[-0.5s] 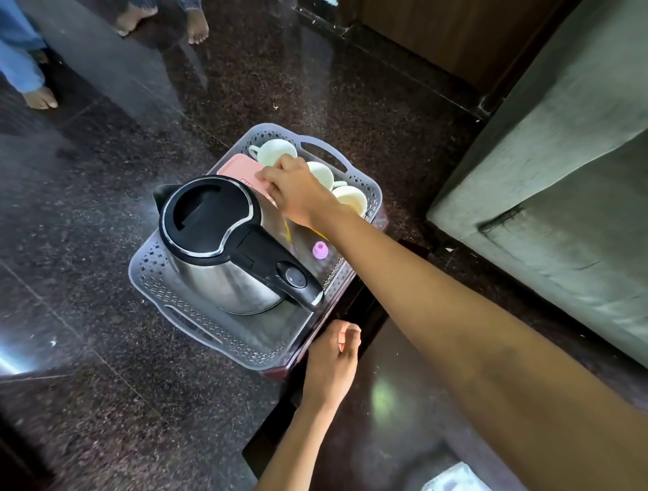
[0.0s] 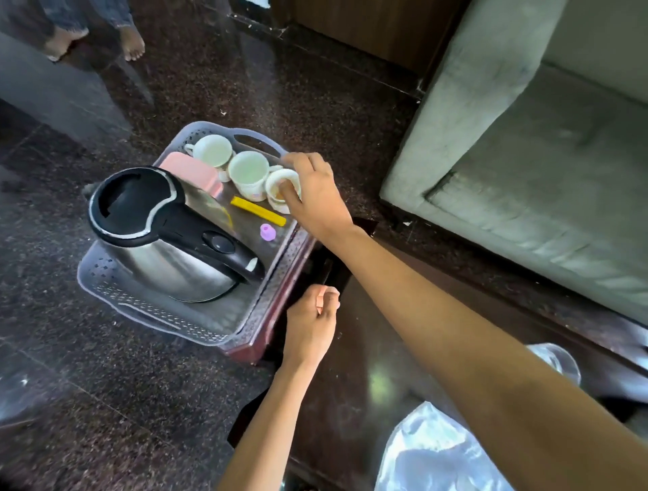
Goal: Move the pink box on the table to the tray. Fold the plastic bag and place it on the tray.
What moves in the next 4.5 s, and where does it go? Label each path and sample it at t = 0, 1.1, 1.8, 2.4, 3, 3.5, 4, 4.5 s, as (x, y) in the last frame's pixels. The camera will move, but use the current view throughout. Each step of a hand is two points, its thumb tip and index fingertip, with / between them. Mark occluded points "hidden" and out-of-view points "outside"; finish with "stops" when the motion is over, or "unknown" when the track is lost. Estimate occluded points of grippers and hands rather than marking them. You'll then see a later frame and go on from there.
clear plastic zip bag with blue seal: (437, 458) outside (439, 459) (438, 435) (435, 422) (443, 419) (422, 430) (432, 440)
left hand: (330, 293)/(337, 292) (423, 473)/(395, 431) (437, 389)/(439, 383) (406, 386)/(414, 380) (399, 398)/(397, 385) (385, 405)/(384, 404) (396, 390)/(388, 374) (413, 396)/(398, 379)
right hand: (284, 184)/(286, 164) (461, 458)/(470, 417) (420, 459)/(433, 425) (431, 434)/(448, 407) (452, 408)/(486, 381) (470, 352)/(465, 357) (447, 396)/(443, 395) (395, 458)/(397, 431)

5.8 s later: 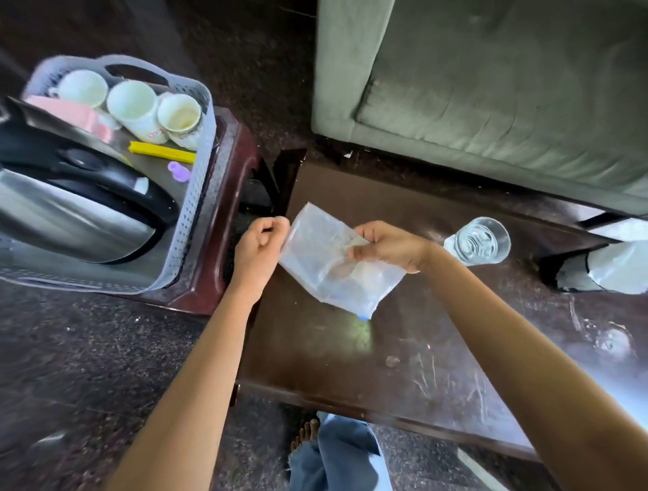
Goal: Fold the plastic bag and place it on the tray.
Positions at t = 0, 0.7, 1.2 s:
clear plastic zip bag with blue seal: (337, 261) (134, 68) (132, 110)
left hand: (284, 218)/(288, 225) (208, 167)/(234, 175) (219, 184)/(233, 186)
right hand: (346, 257)/(344, 257) (146, 59)/(145, 54) (161, 93)/(115, 62)

